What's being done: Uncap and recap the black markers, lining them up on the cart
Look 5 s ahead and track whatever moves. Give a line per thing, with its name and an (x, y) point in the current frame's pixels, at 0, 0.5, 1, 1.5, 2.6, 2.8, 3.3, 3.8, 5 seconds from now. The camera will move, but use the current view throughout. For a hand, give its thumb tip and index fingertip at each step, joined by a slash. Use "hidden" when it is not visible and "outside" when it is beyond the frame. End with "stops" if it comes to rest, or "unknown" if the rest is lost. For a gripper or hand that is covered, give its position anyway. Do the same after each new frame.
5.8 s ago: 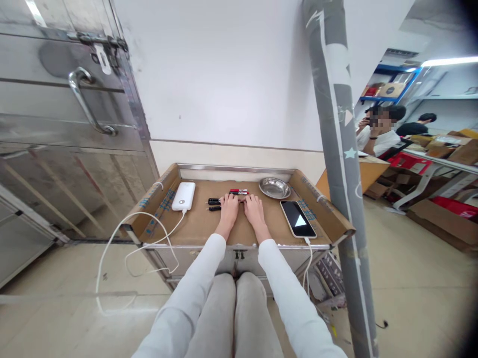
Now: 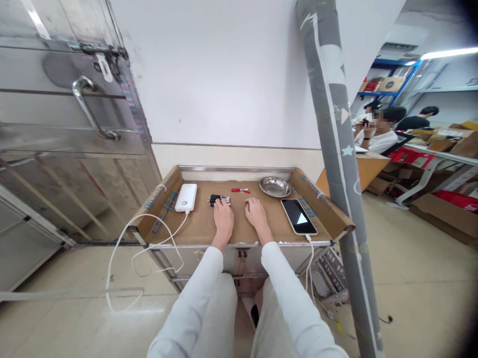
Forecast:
red marker: (240, 190) (240, 190) (240, 190) (240, 190) (248, 195) (249, 198) (245, 201) (242, 201) (219, 205)
left hand: (225, 207)/(225, 203) (227, 205)/(227, 201) (241, 199)/(242, 196) (239, 199)/(242, 198) (250, 201)/(248, 193) (251, 202)/(249, 194) (243, 205)/(242, 204) (240, 204)/(241, 202) (240, 209)/(245, 211)
right hand: (249, 206)/(245, 202) (245, 199)/(241, 192) (249, 198)/(246, 192) (252, 200)/(247, 200) (254, 199)/(251, 197) (256, 199)/(251, 198) (253, 200)/(250, 199) (250, 203)/(246, 201) (252, 208)/(250, 205)

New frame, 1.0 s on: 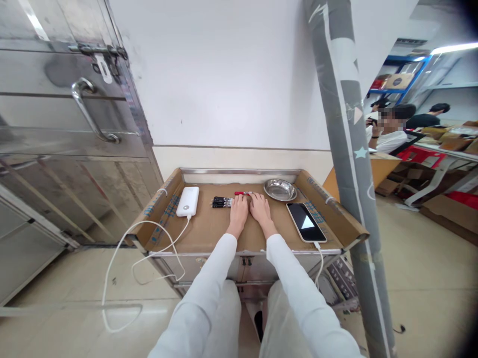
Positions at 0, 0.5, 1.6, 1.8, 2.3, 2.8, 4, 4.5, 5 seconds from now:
red marker: (243, 193) (243, 193) (252, 199) (253, 202) (249, 205) (246, 206) (222, 209) stops
left hand: (245, 202)/(246, 200) (243, 203)/(246, 202) (254, 205)/(252, 196) (255, 206)/(253, 197) (247, 209)/(246, 208) (244, 208)/(244, 206) (244, 214)/(249, 216) stops
right hand: (253, 201)/(249, 195) (256, 204)/(251, 204) (259, 203)/(255, 201) (261, 204)/(256, 203) (258, 205)/(254, 203) (254, 207)/(251, 205) (256, 212)/(254, 209) stops

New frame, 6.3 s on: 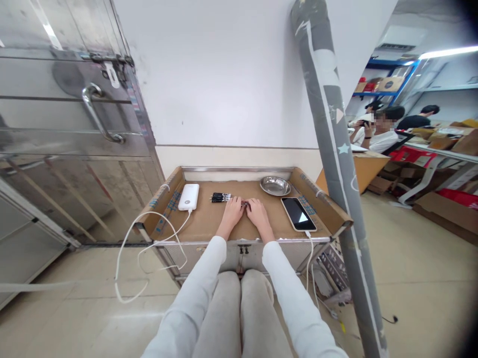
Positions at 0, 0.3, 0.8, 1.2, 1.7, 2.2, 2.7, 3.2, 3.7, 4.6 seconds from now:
left hand: (244, 205)/(243, 204) (245, 200)/(244, 197) (242, 196)/(242, 193) (238, 195)/(239, 191) (234, 194)/(235, 191) (238, 199)/(240, 198) (240, 202)/(243, 201) stops

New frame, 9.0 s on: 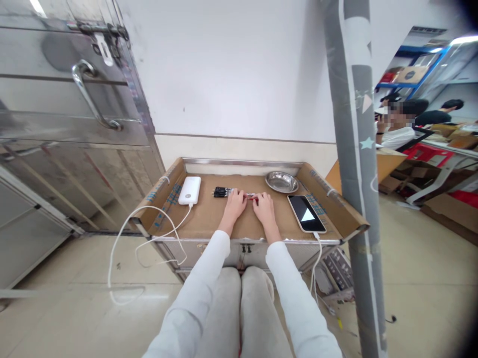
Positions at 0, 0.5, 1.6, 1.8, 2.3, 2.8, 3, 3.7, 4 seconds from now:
red marker: (249, 196) (249, 195) (249, 195) (249, 195) (251, 195) (254, 196) (253, 196) (230, 198) (219, 200)
left hand: (245, 198)/(246, 197) (243, 195)/(243, 196) (246, 195)/(246, 195) (246, 196)/(247, 196) (246, 198)/(249, 192) (250, 199)/(248, 198) (249, 198)/(248, 197) (228, 197)/(228, 195) (229, 201)/(227, 197)

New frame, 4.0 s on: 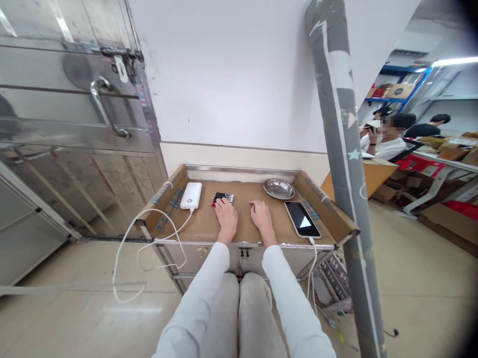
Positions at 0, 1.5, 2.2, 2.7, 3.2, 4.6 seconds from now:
left hand: (228, 206)/(227, 203) (244, 208)/(247, 209) stops

